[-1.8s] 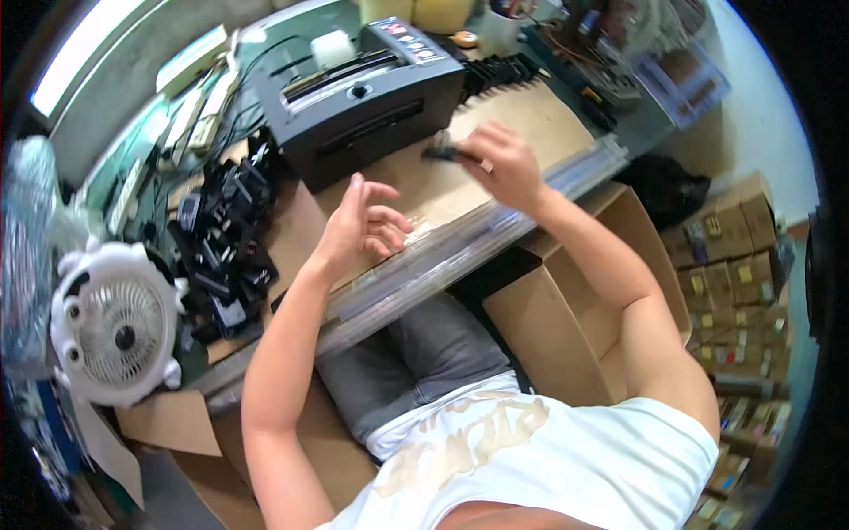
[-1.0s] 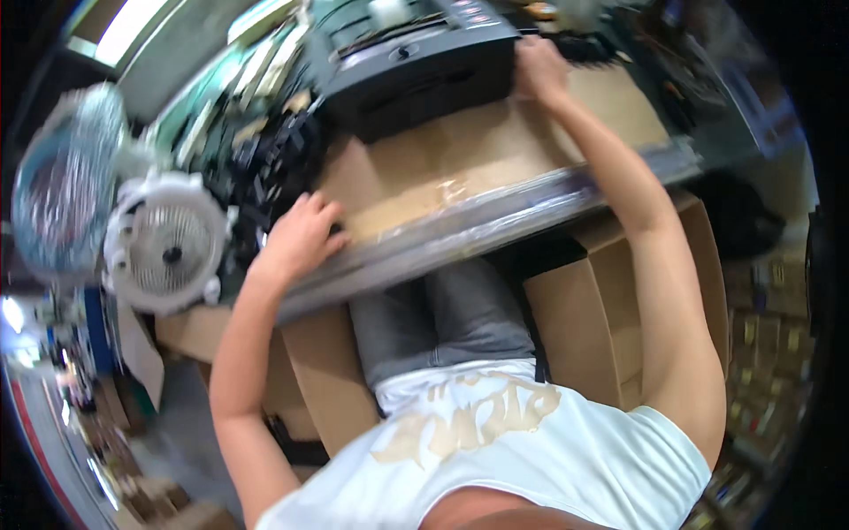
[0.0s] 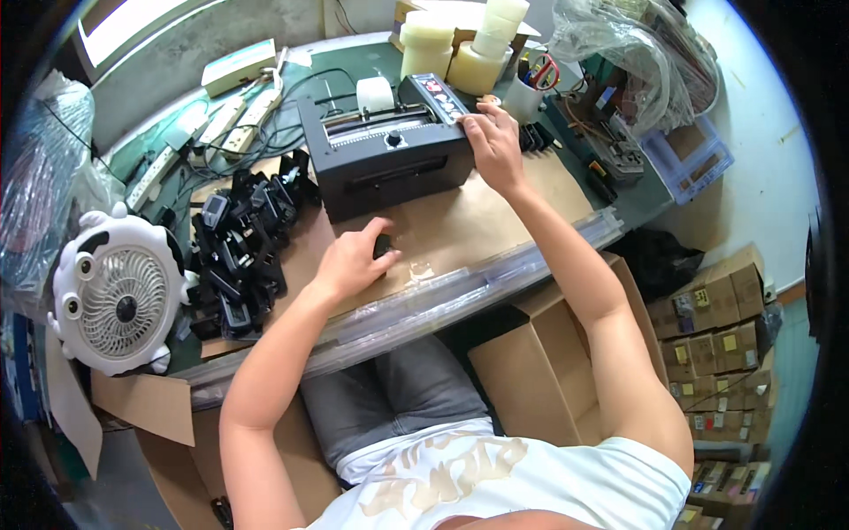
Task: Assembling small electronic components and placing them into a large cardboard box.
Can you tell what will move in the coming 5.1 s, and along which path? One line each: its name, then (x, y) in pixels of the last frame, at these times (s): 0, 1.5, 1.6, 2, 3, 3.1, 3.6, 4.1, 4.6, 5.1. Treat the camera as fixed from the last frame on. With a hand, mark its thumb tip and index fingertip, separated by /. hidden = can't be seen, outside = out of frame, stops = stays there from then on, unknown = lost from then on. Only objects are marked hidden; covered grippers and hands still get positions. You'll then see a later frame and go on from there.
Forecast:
black power adapter: (382, 246) (380, 240) (380, 242) (379, 250) (379, 249) (377, 260) (495, 186) (462, 144) hidden hidden
left hand: (390, 257)/(381, 243) (373, 222)/(398, 234) (373, 222)/(400, 236) (379, 230)/(398, 238) (363, 202)/(398, 227) (363, 213)/(397, 239) (372, 231)/(379, 234) (282, 283)/(286, 259) (264, 305)/(264, 278) (263, 307)/(263, 292)
right hand: (467, 126)/(463, 118) (406, 207)/(407, 215) (396, 221)/(399, 226) (386, 233)/(395, 236) (397, 254)/(381, 237) (401, 258)/(380, 240) (498, 194)/(493, 196) (457, 151)/(463, 147) (471, 153)/(474, 148) (490, 121)/(489, 119)

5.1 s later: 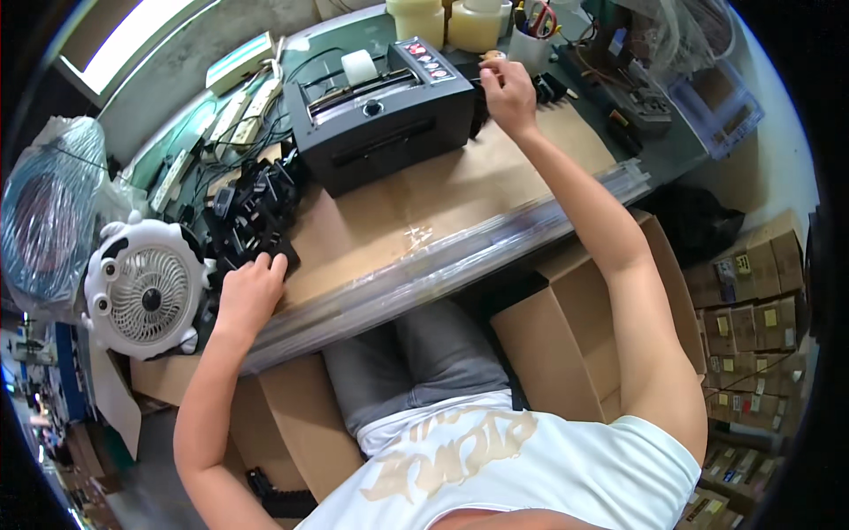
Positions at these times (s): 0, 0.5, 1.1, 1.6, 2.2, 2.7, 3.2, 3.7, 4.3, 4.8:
black power adapter: hidden (286, 276) (264, 272) (377, 198) (379, 200) (377, 197) (378, 200) (373, 207) (370, 214) (381, 227)
strip of clear tape: hidden hidden hidden hidden hidden hidden (407, 160) (398, 202) (389, 207) (392, 213)
left hand: (274, 283)/(271, 268) (286, 284)/(280, 267) (269, 292)/(267, 271) (369, 206)/(359, 213) (368, 199)/(364, 210) (366, 193)/(363, 206) (365, 195)/(365, 206) (370, 202)/(382, 207) (364, 200)/(378, 210) (363, 195)/(392, 219)
right hand: (484, 73)/(484, 71) (443, 103)/(448, 88) (408, 139)/(406, 143) (422, 135)/(424, 133) (421, 129)/(426, 125) (423, 130)/(420, 128) (421, 158)/(421, 151) (412, 195)/(407, 188) (407, 210)/(397, 195) (400, 211)/(399, 188)

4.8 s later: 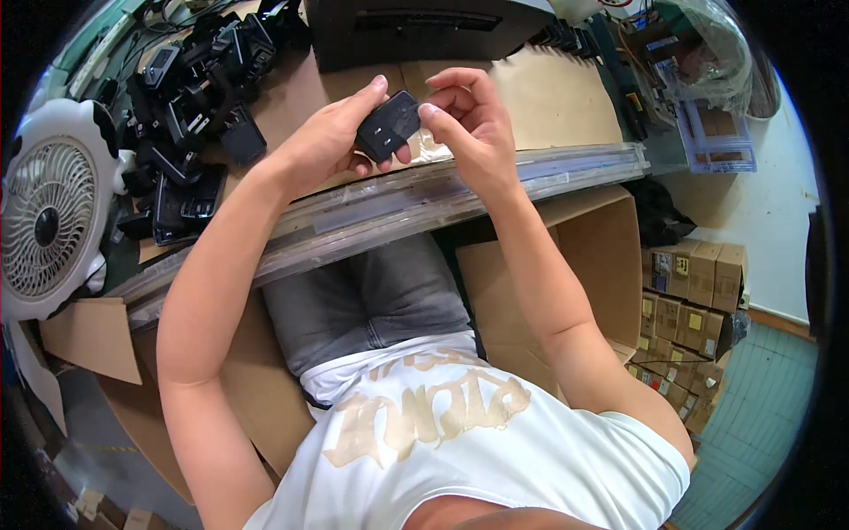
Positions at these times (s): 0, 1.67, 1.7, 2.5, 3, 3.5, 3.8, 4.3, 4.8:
black power adapter: (389, 127) (395, 129) (396, 129) (380, 136) (586, 78) hidden hidden hidden hidden
black power adapter: hidden hidden hidden hidden hidden hidden (203, 187) (249, 147) (377, 111)
left hand: (380, 79)/(402, 119) (388, 128)/(405, 131) (388, 129)/(405, 132) (367, 70)/(399, 123) (363, 81)/(385, 122) (334, 150)/(329, 145) (193, 189)/(186, 183) (241, 154)/(239, 156) (383, 103)/(373, 106)
right hand: (427, 113)/(434, 84) (400, 117)/(401, 101) (400, 117)/(402, 103) (416, 149)/(390, 108) (590, 85)/(588, 86) (605, 83)/(603, 92) (591, 57)/(594, 63) (534, 10)/outside outside

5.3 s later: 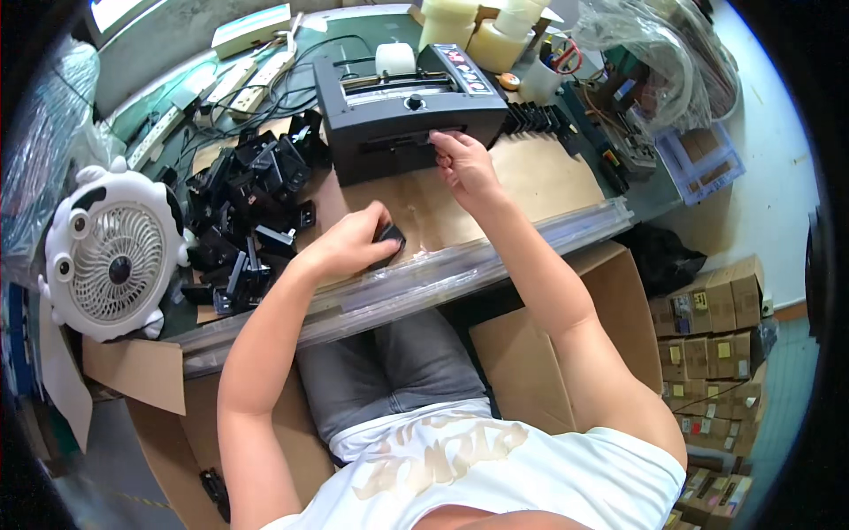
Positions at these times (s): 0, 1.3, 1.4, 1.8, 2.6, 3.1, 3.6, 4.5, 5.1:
black power adapter: (387, 242) (387, 198) (389, 199) (388, 194) (394, 200) (388, 195) (417, 190) hidden hidden
left hand: (387, 243)/(383, 228) (385, 196)/(401, 194) (386, 205)/(399, 194) (386, 212)/(395, 192) (385, 198)/(403, 193) (369, 175)/(404, 190) (408, 216)/(419, 192) (305, 231)/(312, 217) (455, 378)/(464, 345)
right hand: (440, 133)/(432, 143) (394, 198)/(400, 197) (394, 199)/(400, 198) (393, 198)/(403, 186) (390, 208)/(376, 181) (381, 230)/(369, 187) (423, 206)/(413, 205) (574, 136)/(584, 135) (570, 131)/(575, 126)

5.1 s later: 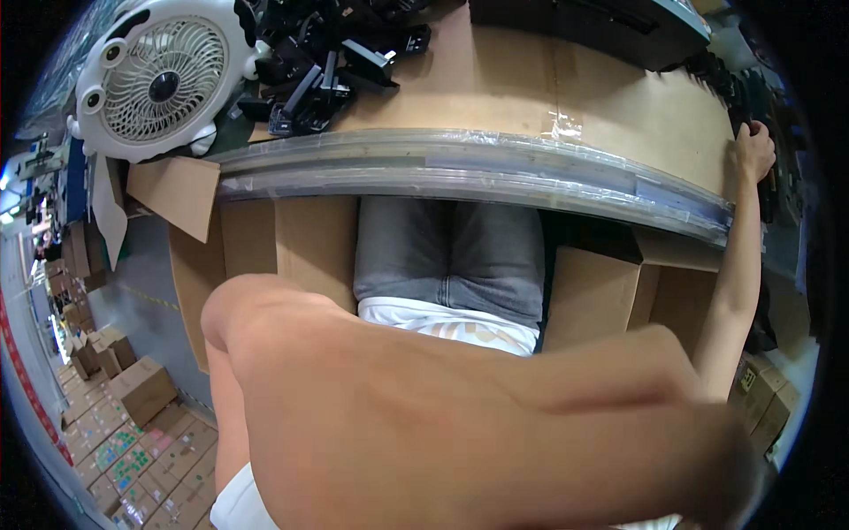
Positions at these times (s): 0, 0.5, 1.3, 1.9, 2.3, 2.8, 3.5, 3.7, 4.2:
black power adapter: hidden hidden (535, 88) (541, 66) (536, 69) (535, 68) (543, 73) (540, 70) (540, 93)
left hand: (542, 402)/(593, 358) (408, 58)/(396, 41) (533, 99)/(526, 76) (531, 20)/(556, 58) (536, 28)/(563, 63) (535, 59)/(557, 61) (542, 38)/(562, 60) (536, 13)/(566, 67) (543, 15)/(577, 75)
right hand: (744, 122)/(750, 122) (727, 89)/(733, 83) (665, 54)/(651, 60) (586, 41)/(583, 48) (561, 55)/(567, 64) (553, 55)/(563, 66) (556, 49)/(557, 47) (557, 53)/(553, 48) (559, 99)/(555, 76)

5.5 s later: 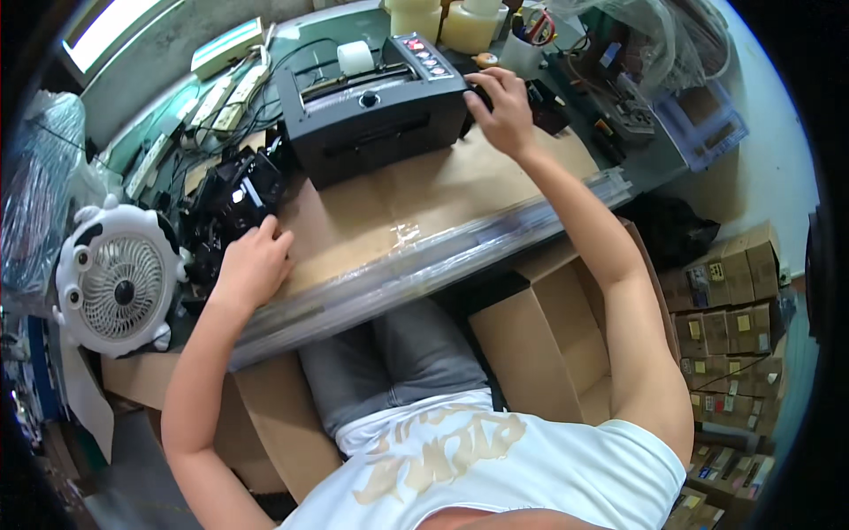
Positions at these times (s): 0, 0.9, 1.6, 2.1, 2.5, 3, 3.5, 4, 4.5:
black power adapter: hidden (390, 231) (361, 200) (366, 204) (366, 202) (370, 198) (362, 202) (410, 189) hidden
left hand: (284, 258)/(278, 246) (390, 229)/(392, 214) (351, 175)/(381, 189) (355, 189)/(383, 196) (361, 198)/(380, 199) (362, 188)/(382, 193) (342, 168)/(379, 192) (358, 181)/(389, 204) (316, 251)/(327, 241)
right hand: (472, 95)/(470, 80) (411, 123)/(410, 133) (372, 180)/(379, 185) (371, 185)/(380, 187) (370, 191)/(381, 187) (369, 187)/(370, 179) (367, 188)/(366, 188) (438, 184)/(419, 172) (546, 123)/(549, 117)

